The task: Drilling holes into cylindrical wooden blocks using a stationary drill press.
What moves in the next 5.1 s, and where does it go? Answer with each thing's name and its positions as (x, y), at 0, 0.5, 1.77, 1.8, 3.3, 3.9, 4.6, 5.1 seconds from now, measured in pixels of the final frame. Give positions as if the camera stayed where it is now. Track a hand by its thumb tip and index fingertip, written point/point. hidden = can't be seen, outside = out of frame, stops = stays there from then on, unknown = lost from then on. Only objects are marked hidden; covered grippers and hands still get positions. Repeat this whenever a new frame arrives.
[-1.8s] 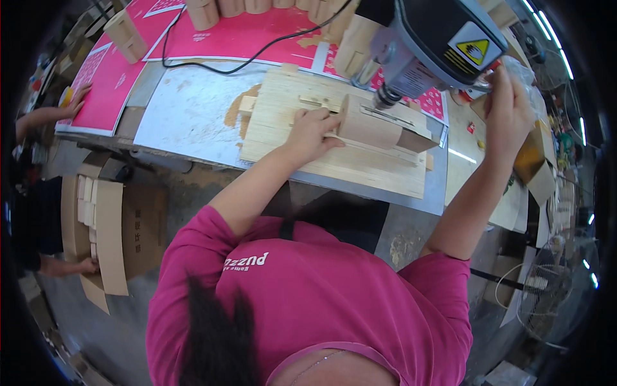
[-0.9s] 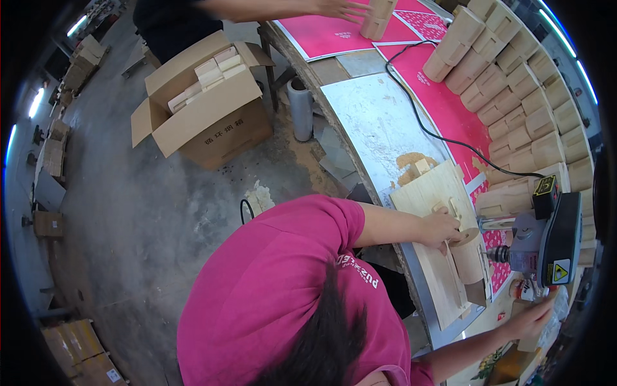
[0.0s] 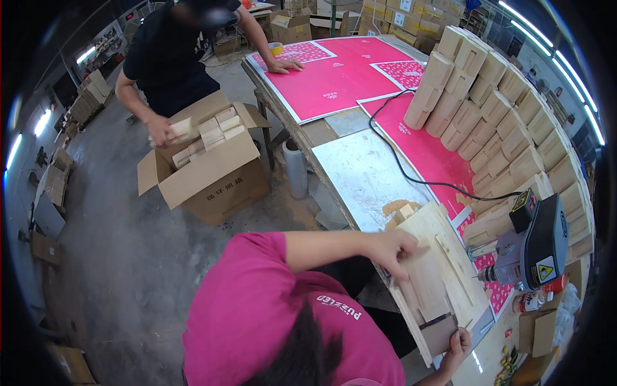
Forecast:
cylindrical wooden block: (424, 282) (389, 239) (433, 290) (436, 289) (449, 266) (454, 274) (459, 284) (458, 280)
wooden drilling jig with metal guide: (437, 331) (422, 326) (445, 320) (448, 320) (462, 295) (464, 304) (470, 314) (469, 308)
drill press feed lever with red knob: (550, 286) (550, 286) (550, 286) (550, 286) (516, 293) (519, 303) (545, 287) (540, 282)
left hand: (405, 276)/(402, 261) (391, 210)/(386, 218) (405, 291)/(423, 270) (409, 289)/(427, 269) (424, 266)/(433, 254) (428, 276)/(438, 262) (434, 290)/(442, 275) (434, 282)/(440, 268)
right hand: (454, 332)/(454, 329) (449, 347)/(451, 343) (447, 324)/(457, 320) (449, 323)/(459, 320) (511, 309)/(511, 306) (516, 316)/(513, 313) (557, 273)/(560, 269) (558, 275)/(557, 275)

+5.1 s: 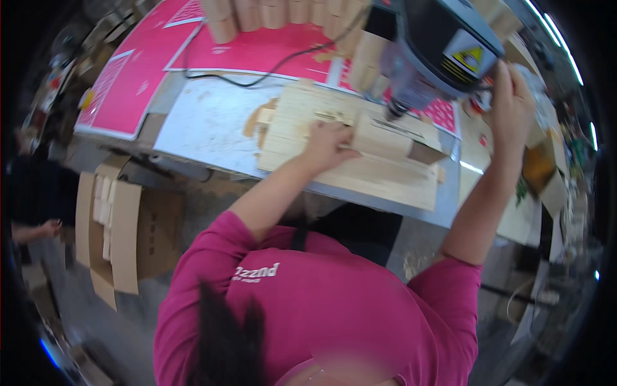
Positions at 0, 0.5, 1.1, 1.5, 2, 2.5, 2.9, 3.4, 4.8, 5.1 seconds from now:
cylindrical wooden block: (383, 136) (392, 141) (388, 137) (391, 137) (377, 150) (284, 167) (302, 170) (358, 169) (360, 134) (362, 134)
wooden drilling jig with metal guide: (419, 154) (425, 163) (427, 160) (426, 161) (415, 173) (389, 191) (389, 201) (398, 189) (401, 152) (403, 153)
drill press feed lever with red knob: (484, 87) (464, 132) (455, 131) (494, 83) (500, 69) (500, 69) (500, 69) (500, 69) (473, 112) (457, 126)
left hand: (359, 157)/(354, 139) (366, 161)/(360, 144) (369, 158)/(367, 137) (369, 158)/(367, 138) (352, 173)/(347, 155) (263, 143)/(260, 158) (281, 144)/(276, 159) (337, 184)/(333, 163) (331, 155)/(333, 130) (332, 155)/(336, 129)
right hand: (504, 66)/(501, 66) (480, 145)/(471, 141) (469, 142)/(460, 135) (502, 53)/(497, 46) (425, 167)/(427, 157) (427, 199)/(432, 186) (422, 211)/(427, 195) (407, 189)/(411, 176) (490, 106)/(486, 108) (448, 148)/(446, 141)

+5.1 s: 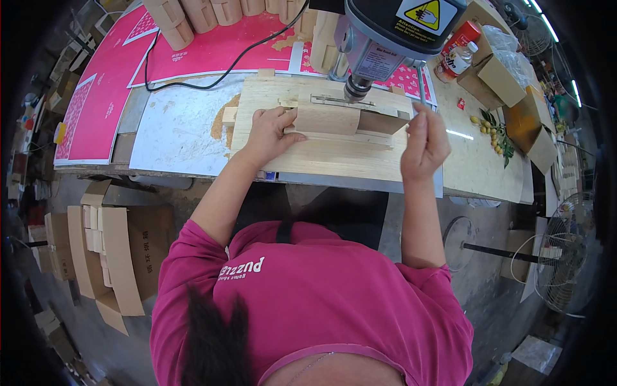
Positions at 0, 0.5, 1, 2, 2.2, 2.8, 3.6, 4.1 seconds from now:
cylindrical wooden block: (328, 113) (328, 113) (348, 116) (351, 115) (350, 118) (277, 183) (141, 127) (138, 123)
wooden drilling jig with metal guide: (373, 124) (374, 125) (390, 126) (393, 127) (392, 128) (342, 188) (379, 177) (360, 171)
drill press feed lever with red knob: (421, 87) (441, 53) (438, 70) (467, 18) (461, 21) stops
left hand: (301, 139)/(300, 113) (306, 140)/(305, 114) (321, 140)/(320, 115) (328, 141)/(320, 119) (326, 143)/(318, 125) (259, 199)/(231, 192) (143, 133)/(136, 126) (160, 31)/(136, 24)
right hand: (417, 111)/(413, 104) (461, 49)/(453, 50) (450, 67)/(444, 67) (447, 2)/(442, 4) (400, 105)/(404, 91) (357, 167)/(355, 162) (425, 172)/(423, 161) (411, 180)/(411, 168)

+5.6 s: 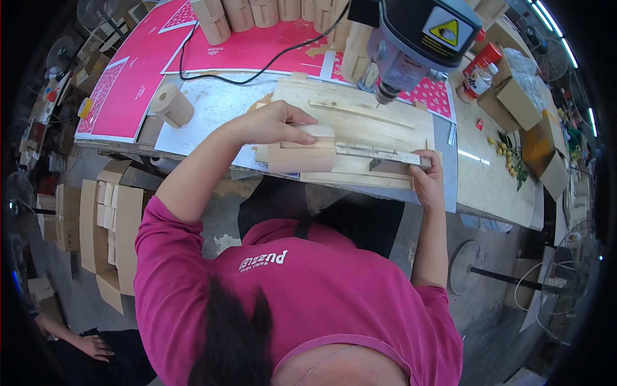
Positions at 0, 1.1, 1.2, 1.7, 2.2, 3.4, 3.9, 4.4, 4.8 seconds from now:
cylindrical wooden block: (302, 151) (343, 156) (351, 154) (355, 118) (354, 120) (355, 122) (375, 125) stops
wooden drilling jig with metal guide: (376, 167) (385, 171) (391, 171) (394, 135) (396, 136) (398, 135) (414, 140) (405, 139) (413, 141)
drill press feed lever with red knob: (476, 39) (476, 39) (476, 39) (476, 39) (476, 39) (460, 80) (467, 67) (438, 102) (470, 64)
left hand: (311, 142)/(313, 125) (306, 113)/(310, 109) (319, 146)/(313, 129) (338, 146)/(330, 112) (331, 145)/(329, 117) (336, 146)/(334, 118) (350, 147)/(350, 119) stops
right hand: (409, 167)/(416, 154) (399, 169)/(410, 158) (405, 168)/(416, 159) (406, 133)/(418, 124) (478, 63)/(480, 50) (469, 87)/(466, 93) (480, 44)/(477, 52) (423, 127)/(422, 121) (477, 40)/(474, 47)

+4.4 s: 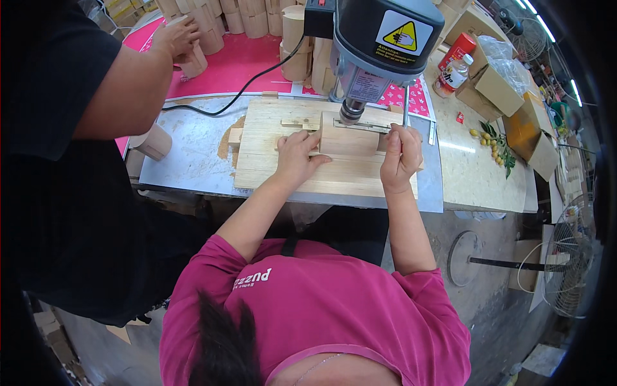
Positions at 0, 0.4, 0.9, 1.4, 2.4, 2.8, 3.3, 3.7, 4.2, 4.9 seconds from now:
cylindrical wooden block: (349, 135) (347, 134) (348, 136) (284, 171) (313, 188) (345, 194) (341, 143) (329, 128) stops
wooden drilling jig with metal guide: (381, 144) (389, 145) (389, 146) (390, 193) (384, 210) (388, 210) (379, 159) (369, 142) stops
drill press feed lever with red knob: (406, 105) (435, 60) (438, 33) (438, 33) (438, 33) (438, 33) (438, 33) (438, 33) (439, 31) (409, 103)
left hand: (327, 161)/(323, 133) (325, 161)/(321, 133) (333, 161)/(325, 142) (267, 150)/(269, 159) (300, 161)/(288, 180) (318, 174)/(313, 188) (323, 178)/(311, 142) (308, 159)/(299, 126) (306, 160)/(301, 131) (305, 160)/(301, 133)
right hand: (395, 132)/(393, 125) (441, 33)/(440, 40) (393, 137)/(397, 117) (423, 197)/(427, 187) (413, 216)/(417, 201) (398, 211)/(402, 196) (387, 153)/(392, 139) (372, 135)/(378, 123) (456, 20)/(448, 18) (406, 128)/(404, 117)

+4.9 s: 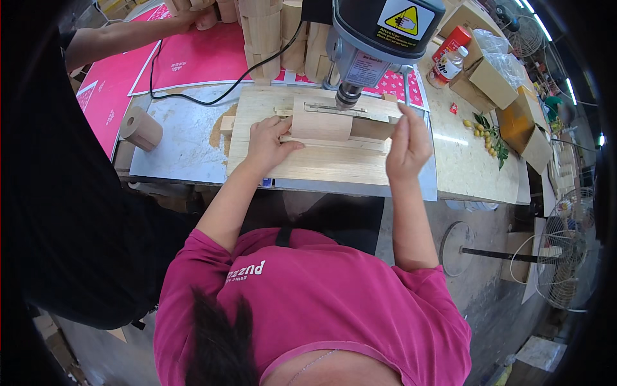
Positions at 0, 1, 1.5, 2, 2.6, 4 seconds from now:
cylindrical wooden block: (322, 120) (342, 122) (344, 121) (343, 121) (313, 144) (312, 158)
wooden drilling jig with metal guide: (366, 130) (383, 133) (377, 131) (386, 132) (385, 169) (361, 170)
drill press feed lever with red knob: (406, 91) (416, 78) (405, 95) (442, 20) stops
left hand: (299, 147)/(294, 121) (318, 148)/(313, 121) (319, 146)/(315, 120) (323, 148)/(316, 122) (292, 156)/(289, 134) (291, 138)/(282, 154)
right hand: (402, 115)/(400, 104) (432, 81)/(429, 91) (393, 118)/(393, 111) (433, 10)/(426, 8) (405, 155)/(405, 147) (388, 171)/(389, 157)

